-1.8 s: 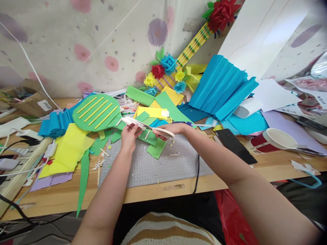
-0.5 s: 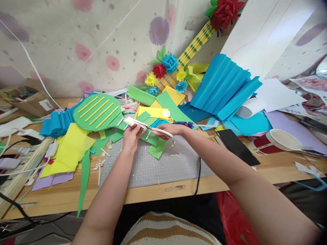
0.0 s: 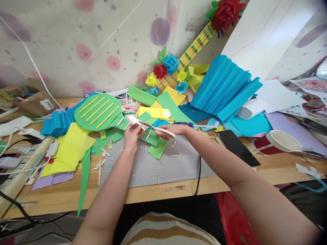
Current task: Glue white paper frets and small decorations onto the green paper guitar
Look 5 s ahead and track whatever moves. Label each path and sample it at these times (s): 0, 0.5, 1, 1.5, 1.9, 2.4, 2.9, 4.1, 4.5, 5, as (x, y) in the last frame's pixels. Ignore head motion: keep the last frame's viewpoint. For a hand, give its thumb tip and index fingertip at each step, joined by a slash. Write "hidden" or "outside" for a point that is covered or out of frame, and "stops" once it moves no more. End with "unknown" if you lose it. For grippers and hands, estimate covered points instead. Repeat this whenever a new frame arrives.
white-handled scissors: (156, 129) (157, 127) (156, 127) (158, 123) (149, 117) (141, 119) (150, 109) (149, 117) (150, 116) (153, 114)
narrow white paper strip: (137, 124) (138, 125) (138, 126) (138, 126) (137, 126) (135, 128) (142, 129) (145, 130) stops
wider white paper piece: (132, 119) (136, 117) (135, 117) (136, 116) hidden hidden hidden (156, 108) stops
left hand: (142, 125)/(137, 125) (141, 127)/(138, 123) (140, 128)/(137, 122) (141, 127)/(138, 122) (138, 125)/(136, 124) (137, 125)/(134, 126) (144, 127)/(141, 127) (148, 129)/(145, 127) stops
right hand: (154, 134)/(162, 135) (156, 134)/(164, 134) (157, 133)/(166, 133) (157, 131)/(167, 129) (148, 125)/(152, 120) (144, 125)/(146, 122) (148, 118)/(151, 114) (145, 127)/(150, 122) (144, 127)/(150, 121) (147, 123)/(151, 119)

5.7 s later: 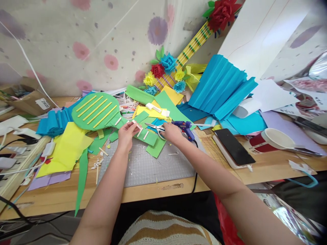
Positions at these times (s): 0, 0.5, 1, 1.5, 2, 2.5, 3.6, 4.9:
white-handled scissors: (158, 128) (165, 132) stops
blue hot glue gun: (184, 126) (184, 125) (190, 121) (165, 122) (164, 128) (163, 128) (165, 126) (184, 121)
narrow white paper strip: (137, 125) (136, 124) (138, 124) (139, 125) (140, 126) (140, 125) (143, 126) (141, 124)
left hand: (138, 123)/(136, 124) (137, 122)/(134, 123) (139, 123)/(136, 122) (141, 124)/(138, 124) (140, 125)/(138, 123) (140, 124)/(138, 122) (145, 127)/(143, 124) (141, 124)/(139, 122)
right hand: (162, 132)/(163, 128) (177, 135)/(182, 142) (184, 125)/(186, 127) (161, 127)/(162, 129) (160, 134)/(159, 130) (159, 134)/(159, 131) (160, 132)/(159, 129) (180, 123)/(182, 125)

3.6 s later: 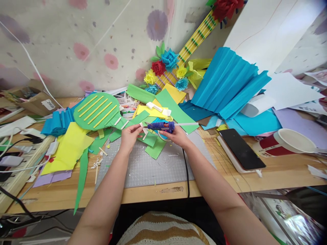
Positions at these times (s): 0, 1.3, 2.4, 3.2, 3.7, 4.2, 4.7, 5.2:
blue hot glue gun: (163, 127) (185, 120) stops
right hand: (159, 132)/(159, 130) (181, 123)/(183, 125) (147, 127)/(149, 127) (148, 129)/(148, 131) (148, 130)/(149, 132) (147, 131)/(148, 131) (147, 132)/(150, 134) (147, 132)/(150, 135)

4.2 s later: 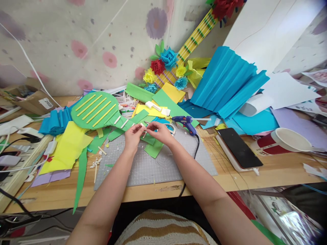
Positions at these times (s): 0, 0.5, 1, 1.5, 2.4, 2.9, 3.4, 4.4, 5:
white-handled scissors: (170, 128) (170, 128) (170, 128) (170, 128) (170, 128) (170, 128) (158, 128) (160, 126) (153, 129)
narrow white paper strip: (145, 127) (145, 126) (145, 127) (144, 127) (143, 127) (144, 126) (134, 123) (135, 123) (138, 124)
left hand: (146, 126)/(144, 126) (146, 127)/(145, 124) (147, 127)/(146, 127) (146, 127)/(143, 121) (145, 127)/(143, 126) (145, 125)/(142, 125) (134, 122)/(132, 123) (135, 122)/(134, 124) (138, 123)/(136, 124)
right hand: (146, 130)/(147, 131) (146, 131)/(149, 133) (146, 131)/(149, 134) (146, 130)/(148, 133) (145, 130)/(147, 132) (146, 130)/(148, 132) (156, 122)/(161, 129) (159, 134)/(164, 125) (152, 138)/(160, 132)

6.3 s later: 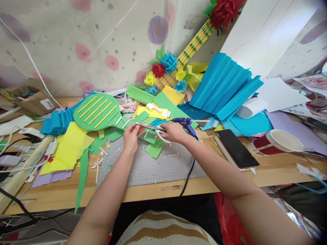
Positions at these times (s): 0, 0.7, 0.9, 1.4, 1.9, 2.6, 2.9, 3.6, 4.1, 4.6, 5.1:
right hand: (155, 134)/(163, 132) (156, 129)/(164, 130) (155, 132)/(161, 128) (148, 135)/(156, 130) (148, 134)/(155, 130) (150, 134)/(157, 130) (149, 135)/(156, 131) (149, 135)/(156, 131) (151, 131)/(159, 131) (150, 135)/(157, 131) (150, 135)/(157, 131)

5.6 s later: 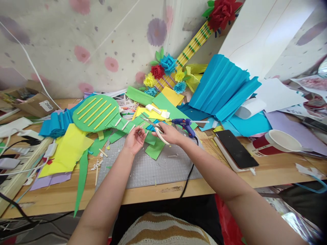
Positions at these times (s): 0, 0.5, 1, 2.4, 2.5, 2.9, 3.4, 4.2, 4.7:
narrow white paper strip: (142, 129) (143, 129) (142, 130) (148, 128) (149, 128) (144, 127) stops
left hand: (139, 127)/(140, 128) (141, 129)/(143, 127) (140, 128)/(142, 128) (151, 129)/(151, 130) (150, 129)/(151, 127) (148, 128)/(148, 128) (147, 130)/(145, 130) (146, 130)/(144, 132) (147, 130)/(148, 131)
right hand: (152, 133)/(158, 131) (152, 136)/(159, 133) (153, 134)/(161, 134) (150, 135)/(155, 128) (150, 134)/(156, 127) (149, 133)/(156, 129) (158, 139)/(165, 134) stops

